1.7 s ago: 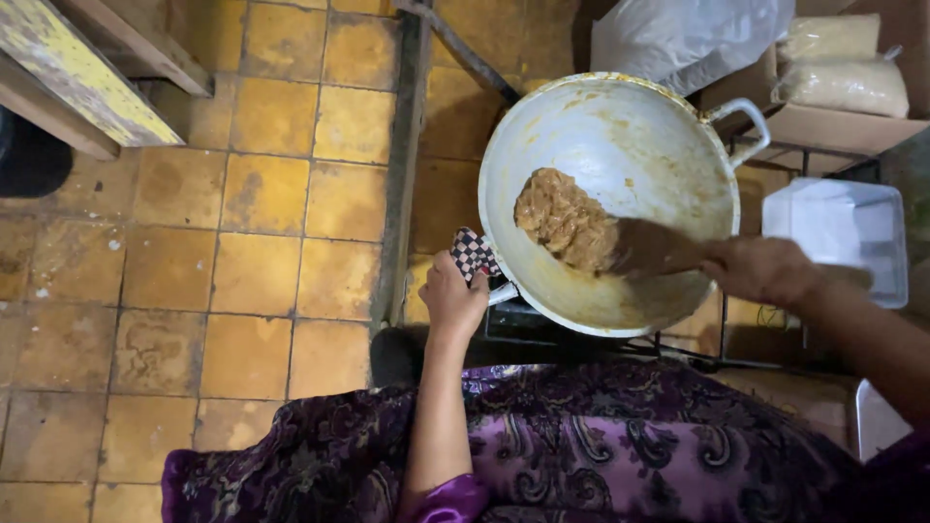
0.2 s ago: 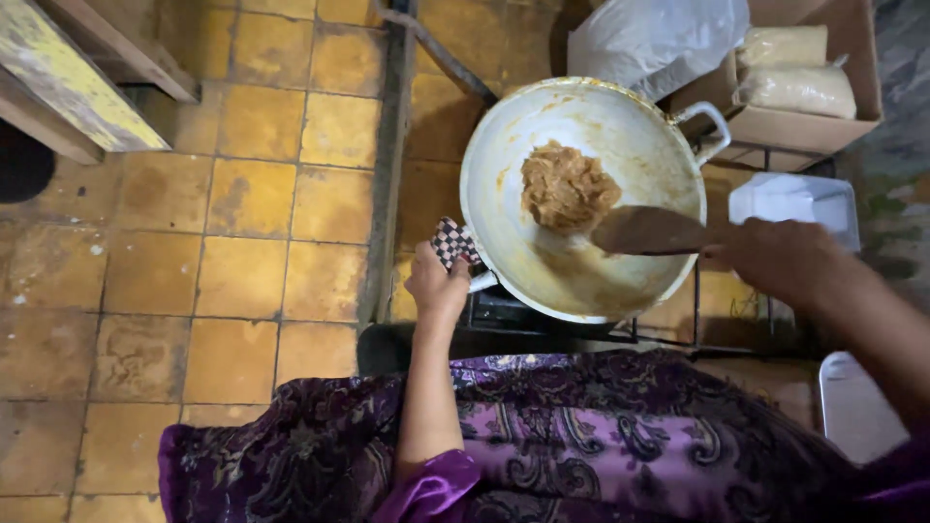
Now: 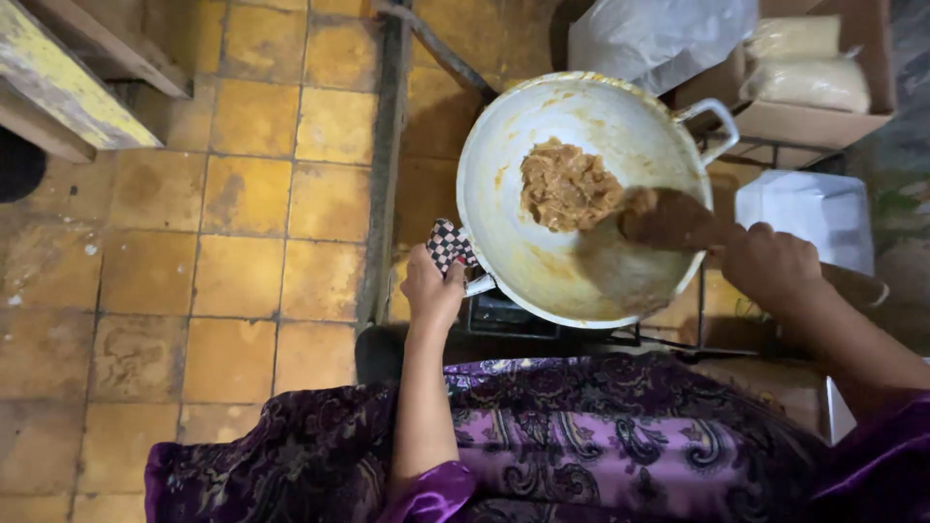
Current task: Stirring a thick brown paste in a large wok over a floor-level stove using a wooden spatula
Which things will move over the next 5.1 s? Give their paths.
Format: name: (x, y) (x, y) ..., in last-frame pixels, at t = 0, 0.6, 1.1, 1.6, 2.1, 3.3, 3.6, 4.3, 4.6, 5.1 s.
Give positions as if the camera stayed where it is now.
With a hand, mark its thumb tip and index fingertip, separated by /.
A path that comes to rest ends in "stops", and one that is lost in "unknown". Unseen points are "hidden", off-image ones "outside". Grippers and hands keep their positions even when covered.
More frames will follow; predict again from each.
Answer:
wooden spatula: (722, 237) (616, 176) (634, 223) (735, 197) (619, 161) (586, 265) (610, 225) (665, 228) (750, 198) (583, 246)
right hand: (712, 246)/(730, 233) (650, 183)/(641, 164) (637, 226)/(629, 217) (750, 203)/(746, 199) (627, 167)/(622, 155) (592, 260)/(595, 267) (620, 213)/(594, 240) (655, 244)/(668, 234) (750, 220)/(763, 199) (587, 252)/(590, 251)

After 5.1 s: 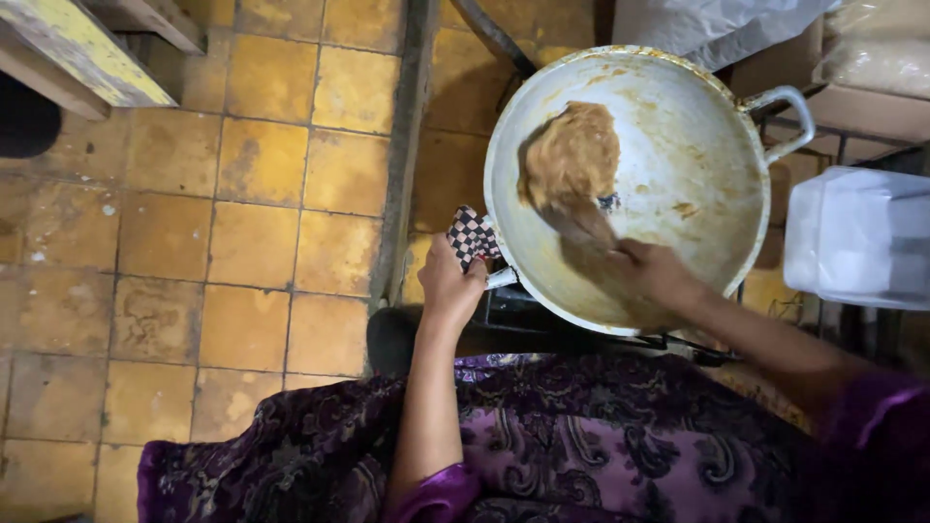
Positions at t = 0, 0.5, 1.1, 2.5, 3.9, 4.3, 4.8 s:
wooden spatula: (610, 243) (726, 244) (768, 208) (619, 191) (693, 162) (683, 196) (700, 187)
left hand: (478, 263)/(454, 243) (472, 257)/(450, 243) (471, 255)/(446, 243) (481, 255)/(455, 235) (473, 230)/(452, 216) (469, 229)/(449, 227) (466, 225)/(446, 219)
right hand: (614, 251)/(617, 248) (739, 231)/(697, 255) (770, 232)/(805, 219) (616, 187)/(619, 201) (680, 187)/(688, 181) (679, 207)/(679, 199) (708, 219)/(706, 197)

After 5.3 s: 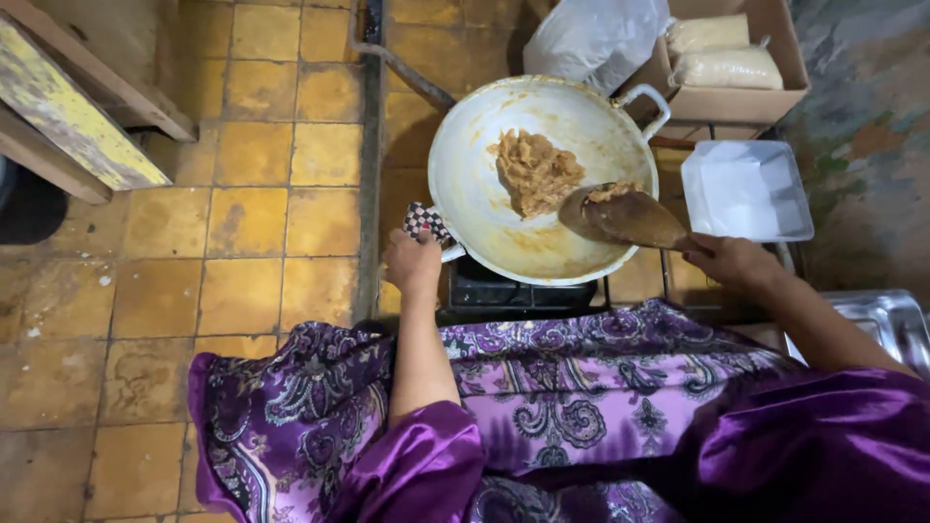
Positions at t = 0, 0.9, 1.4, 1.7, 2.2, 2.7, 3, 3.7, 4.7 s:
wooden spatula: (671, 235) (749, 260) (710, 214) (683, 232) (714, 244) (747, 250) (749, 232) (720, 254) (725, 190)
right hand: (687, 257)/(692, 237) (773, 283)/(773, 267) (736, 225)/(730, 218) (714, 252)/(711, 235) (749, 269)/(743, 245) (785, 265)/(787, 245) (792, 256)/(789, 239) (734, 277)/(738, 269) (737, 198)/(738, 185)

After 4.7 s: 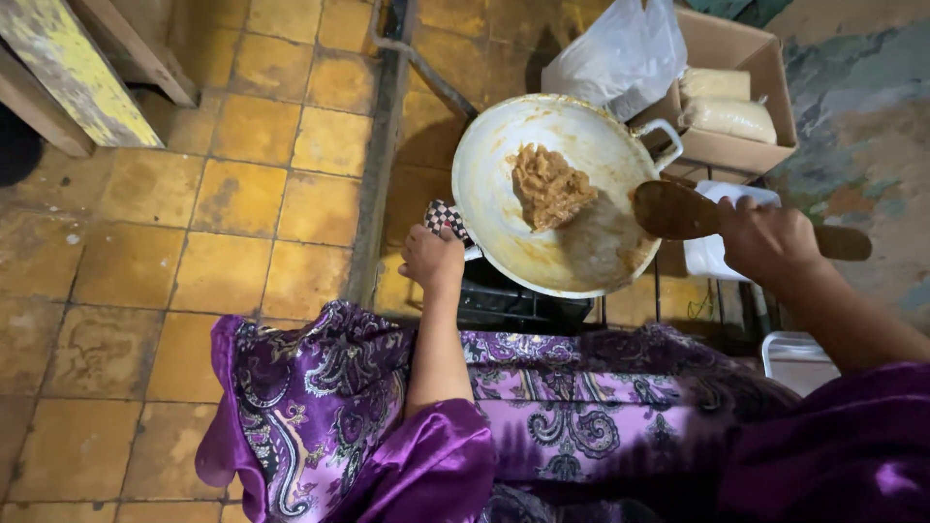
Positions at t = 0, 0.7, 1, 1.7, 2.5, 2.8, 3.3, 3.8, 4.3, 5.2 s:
wooden spatula: (729, 221) (677, 187) (607, 211) (625, 211) (614, 216) (637, 200) (630, 194) (632, 229) (641, 211) (676, 184)
right hand: (740, 229)/(742, 217) (679, 209)/(688, 182) (630, 238)/(622, 218) (649, 231)/(641, 224) (624, 233)/(614, 213) (654, 231)/(633, 200) (651, 221)/(625, 189) (646, 236)/(611, 219) (664, 237)/(647, 215) (704, 207)/(681, 191)

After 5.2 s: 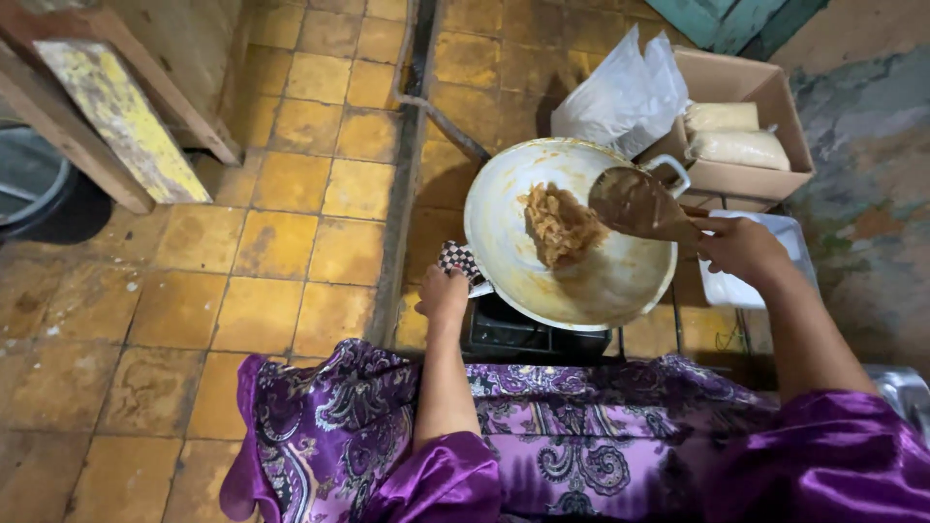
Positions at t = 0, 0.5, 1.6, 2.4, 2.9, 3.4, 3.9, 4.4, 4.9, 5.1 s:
wooden spatula: (679, 221) (699, 239) (761, 297) (729, 266) (701, 236) (582, 280) (622, 250) (673, 237) (670, 243) (635, 199)
left hand: (454, 270)/(443, 273) (455, 270)/(443, 274) (453, 270)/(439, 275) (457, 275)/(439, 274) (450, 282)/(436, 284) stops
right hand: (708, 243)/(685, 227) (709, 261)/(715, 249) (773, 307)/(782, 304) (734, 270)/(746, 278) (712, 239)/(706, 237) (596, 279)/(596, 284) (631, 245)/(610, 268) (680, 230)/(666, 259) (666, 256)/(679, 244) (637, 204)/(636, 191)

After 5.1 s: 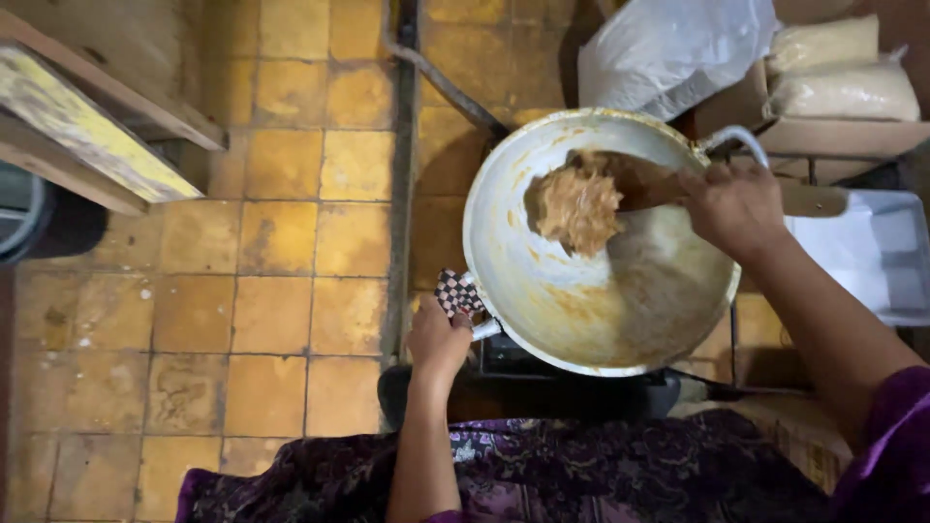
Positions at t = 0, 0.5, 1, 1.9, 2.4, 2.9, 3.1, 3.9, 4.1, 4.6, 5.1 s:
wooden spatula: (686, 187) (642, 273) (738, 221) (645, 262) (638, 262) (727, 215) (657, 159) (629, 243) (640, 265) (736, 210) (676, 274)
right hand: (688, 195)/(688, 176) (678, 282)/(659, 273) (730, 233)/(721, 221) (650, 248)/(630, 277) (653, 273)/(652, 268) (658, 206)/(664, 186) (666, 171)/(665, 145) (630, 261)/(619, 234) (633, 280)/(626, 259) (730, 225)/(725, 219) (670, 283)/(679, 279)

